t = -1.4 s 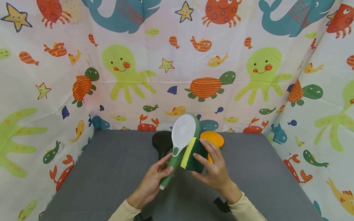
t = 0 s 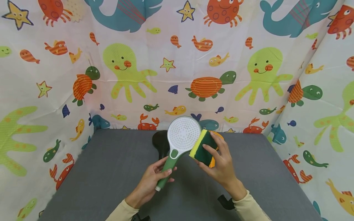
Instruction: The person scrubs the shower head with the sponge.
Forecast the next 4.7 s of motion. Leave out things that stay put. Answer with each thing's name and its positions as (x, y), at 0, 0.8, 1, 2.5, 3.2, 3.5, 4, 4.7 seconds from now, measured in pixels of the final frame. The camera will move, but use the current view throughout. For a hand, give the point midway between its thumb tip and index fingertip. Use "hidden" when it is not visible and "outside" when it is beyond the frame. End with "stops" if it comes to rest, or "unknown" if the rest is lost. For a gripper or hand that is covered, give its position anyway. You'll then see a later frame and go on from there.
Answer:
green and yellow sponge: (204, 148) (200, 151) (203, 148) (200, 145) (200, 143) (202, 141) (197, 146) (197, 144)
right hand: (201, 152) (197, 155) (199, 152) (196, 149) (196, 147) (198, 146) (193, 151) (193, 149)

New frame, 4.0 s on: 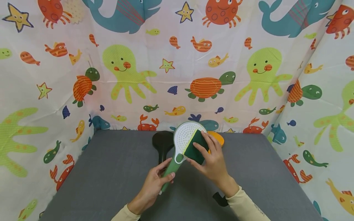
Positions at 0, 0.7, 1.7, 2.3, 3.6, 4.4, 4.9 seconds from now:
green and yellow sponge: (196, 147) (197, 145) (200, 141) (195, 142) (193, 141) (193, 138) (188, 142)
right hand: (192, 151) (193, 149) (195, 146) (191, 147) (189, 146) (190, 143) (185, 147)

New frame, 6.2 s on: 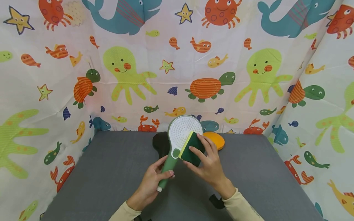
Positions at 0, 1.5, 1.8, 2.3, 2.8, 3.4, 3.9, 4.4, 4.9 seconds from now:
green shower head: (179, 146) (177, 144) (176, 143) (177, 140) (177, 139) (177, 139) (175, 138) (174, 140) (177, 142)
green and yellow sponge: (192, 149) (188, 153) (185, 157) (181, 162) (179, 168) (180, 166) (185, 167) (198, 164) (211, 162)
left hand: (174, 162) (172, 154) (172, 154) (172, 152) (171, 150) (172, 151) (171, 149) (171, 152) (176, 153)
right hand: (188, 154) (185, 159) (182, 162) (179, 169) (177, 175) (178, 173) (182, 174) (195, 169) (207, 166)

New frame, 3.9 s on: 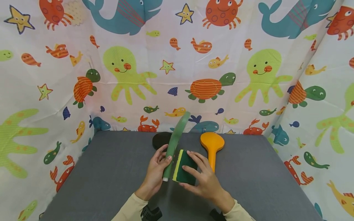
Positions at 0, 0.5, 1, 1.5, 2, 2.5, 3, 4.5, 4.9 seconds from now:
green shower head: (176, 139) (174, 141) (177, 143) (182, 142) (186, 144) (188, 146) (186, 141) stops
green and yellow sponge: (185, 168) (198, 164) (211, 162) (215, 161) (216, 161) (218, 162) (216, 161) (193, 154) (191, 154)
left hand: (171, 149) (171, 152) (176, 153) (182, 153) (187, 152) (189, 155) (186, 155) (158, 155) (161, 158)
right hand: (182, 174) (195, 169) (207, 167) (212, 166) (213, 166) (214, 166) (213, 165) (192, 156) (188, 156)

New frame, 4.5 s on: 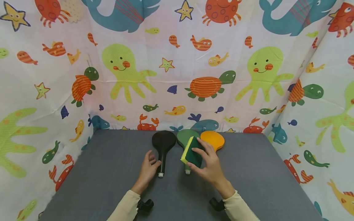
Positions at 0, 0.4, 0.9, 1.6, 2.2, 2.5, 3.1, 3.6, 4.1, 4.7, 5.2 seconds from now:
black shower head: (163, 147) (163, 147) (163, 147) (160, 148) (158, 142) (162, 141) (174, 144) (180, 144) (180, 146) (177, 144) (177, 143)
left hand: (158, 154) (160, 157) (163, 159) (158, 159) (155, 154) (159, 154) (167, 157) (171, 159) stops

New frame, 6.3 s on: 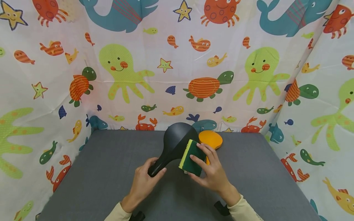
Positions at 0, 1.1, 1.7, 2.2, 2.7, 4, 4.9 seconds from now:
black shower head: (174, 146) (174, 154) (176, 155) (176, 158) stops
green and yellow sponge: (192, 158) (203, 153) (202, 155) (204, 151) (200, 156) (198, 154) (195, 154)
left hand: (165, 163) (162, 172) (163, 172) stops
right hand: (192, 163) (201, 157) (200, 160) (202, 156) (199, 161) (197, 159) (193, 158)

